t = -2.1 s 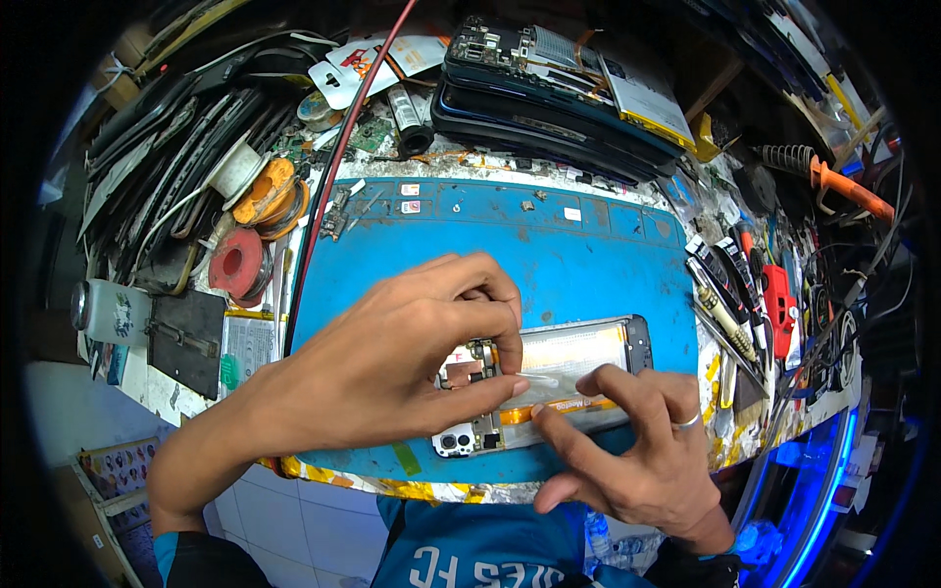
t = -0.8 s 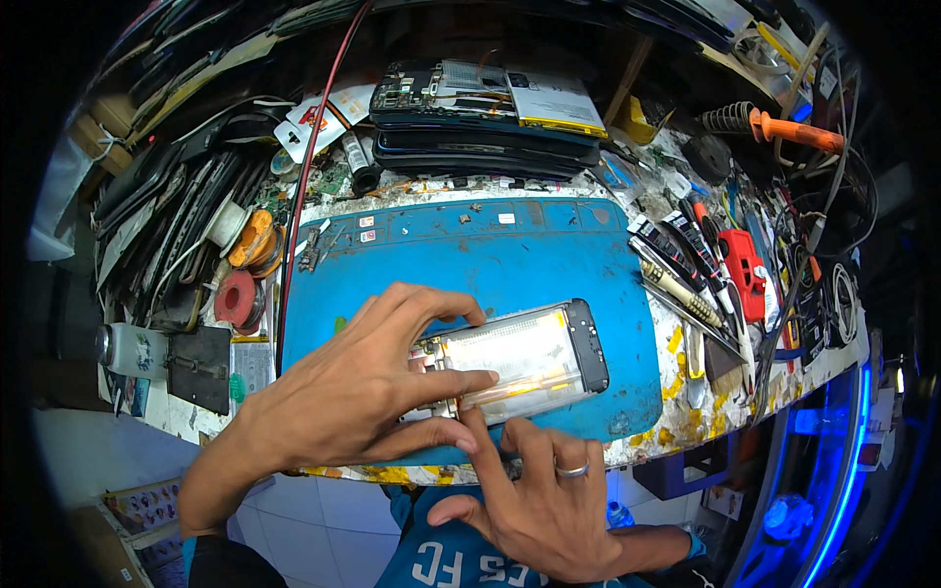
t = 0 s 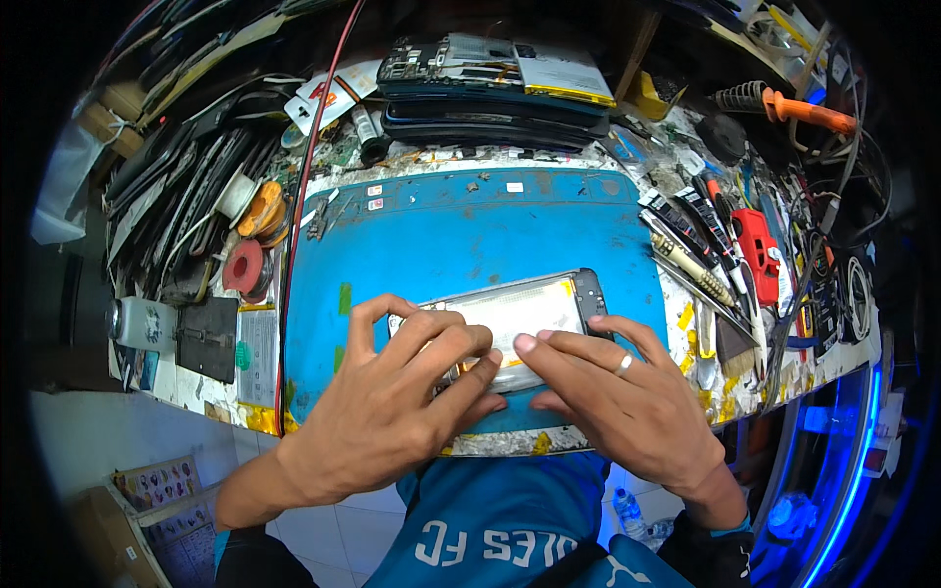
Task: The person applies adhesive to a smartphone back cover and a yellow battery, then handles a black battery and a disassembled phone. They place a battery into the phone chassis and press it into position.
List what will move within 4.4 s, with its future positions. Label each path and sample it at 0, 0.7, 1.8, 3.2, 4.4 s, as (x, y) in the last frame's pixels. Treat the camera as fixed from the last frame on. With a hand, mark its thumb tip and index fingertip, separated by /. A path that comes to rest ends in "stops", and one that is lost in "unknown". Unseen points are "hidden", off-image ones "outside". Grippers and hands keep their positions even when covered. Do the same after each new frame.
left hand: (484, 410)/(494, 366) (493, 408)/(501, 365) (491, 404)/(476, 385) (446, 415)/(424, 299) (278, 379)/(232, 363)
right hand: (545, 410)/(524, 346) (551, 400)/(511, 319) (525, 453)/(523, 312) (487, 479)/(465, 388) (547, 408)/(531, 262)

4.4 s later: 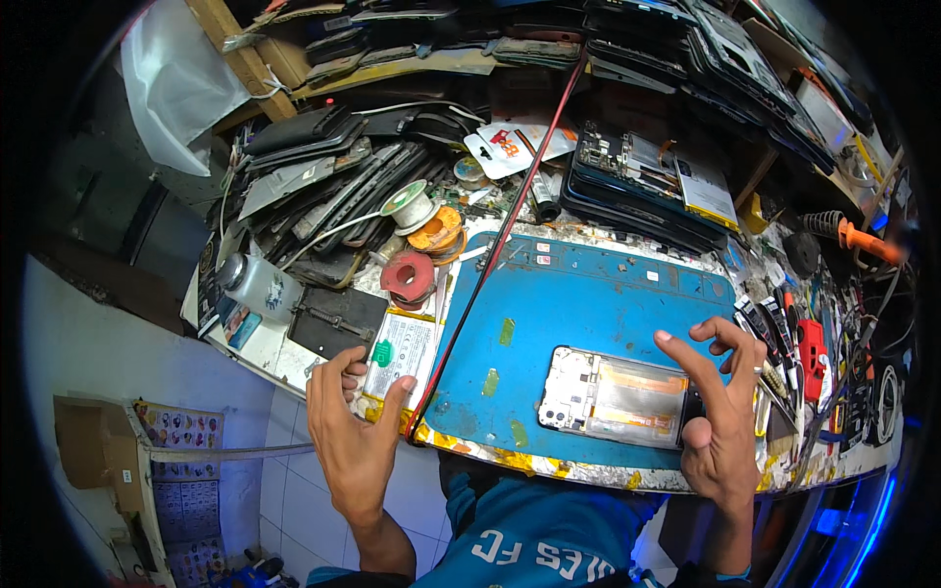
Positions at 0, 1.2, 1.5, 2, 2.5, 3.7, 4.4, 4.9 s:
silver battery with yellow edges and green sticker: (400, 357) (592, 469) (626, 483) (634, 492) (656, 516) (668, 478) (653, 490) (681, 512)
left hand: (403, 381)/(359, 354) (558, 486)/(558, 451) (597, 505)/(602, 460) (603, 490)/(612, 474) (617, 521)/(653, 496) (614, 511)/(624, 473) (592, 502)/(588, 478) (631, 525)/(648, 505)
right hand: (675, 440)/(664, 339) (624, 499)/(625, 475) (642, 494)/(656, 457) (647, 510)/(656, 484) (637, 514)/(663, 485) (651, 496)/(688, 455) (676, 508)/(671, 474) (643, 535)/(683, 493)

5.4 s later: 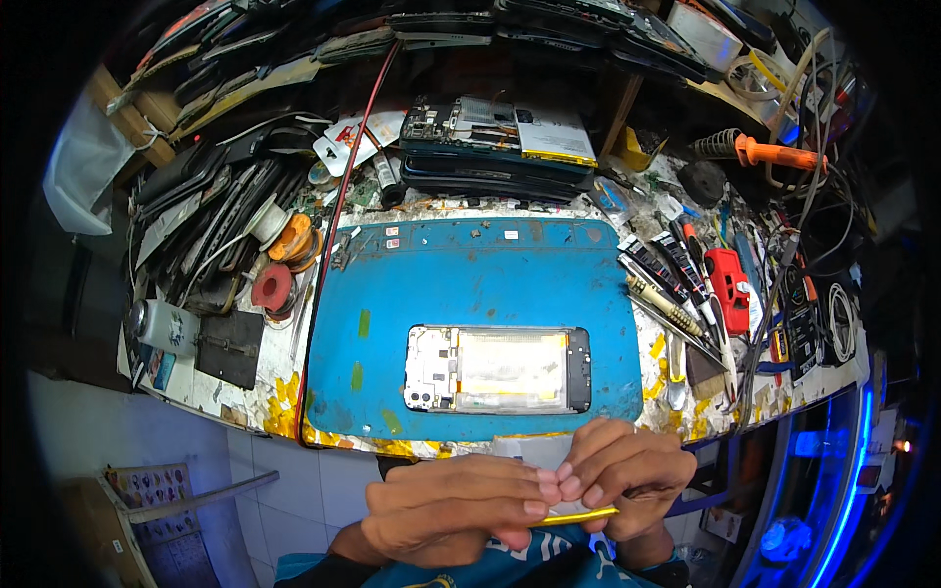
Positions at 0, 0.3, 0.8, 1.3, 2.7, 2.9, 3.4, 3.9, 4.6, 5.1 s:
silver battery with yellow edges and green sticker: (551, 485) (556, 496) (558, 506) (554, 453) (514, 355) (513, 364) stops
left hand: (527, 531)/(545, 505) (523, 526)/(540, 495) (529, 538)/(533, 508) (528, 504)/(514, 395) (453, 443)/(479, 410) (453, 451)/(477, 417) (450, 453)/(477, 417) (461, 440)/(479, 413) (480, 422)/(458, 397) (480, 427)/(467, 390)
right hand: (573, 491)/(577, 494) (563, 493)/(570, 484) (549, 530)/(562, 504) (599, 442)/(622, 389) (528, 340)/(517, 317) (523, 346)/(513, 324) (528, 359)/(518, 334) (527, 361)/(519, 334) (526, 365)/(519, 330) (531, 368)/(518, 331)

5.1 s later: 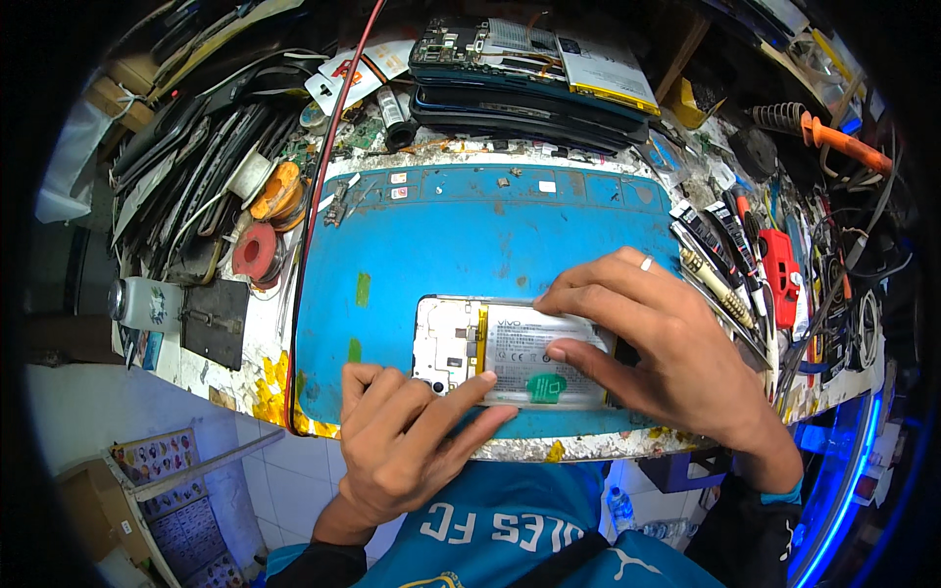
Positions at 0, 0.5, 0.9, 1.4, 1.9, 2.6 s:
left hand: (500, 416)/(488, 376) (500, 418)/(500, 387) (500, 424)/(499, 385) (521, 441)/(515, 389) (491, 429)/(491, 369) (511, 401)/(517, 341)
right hand: (565, 353)/(554, 308) (562, 353)/(556, 311) (567, 350)/(560, 294) (580, 350)/(582, 288) (593, 435)/(587, 388) (548, 437)/(586, 342)

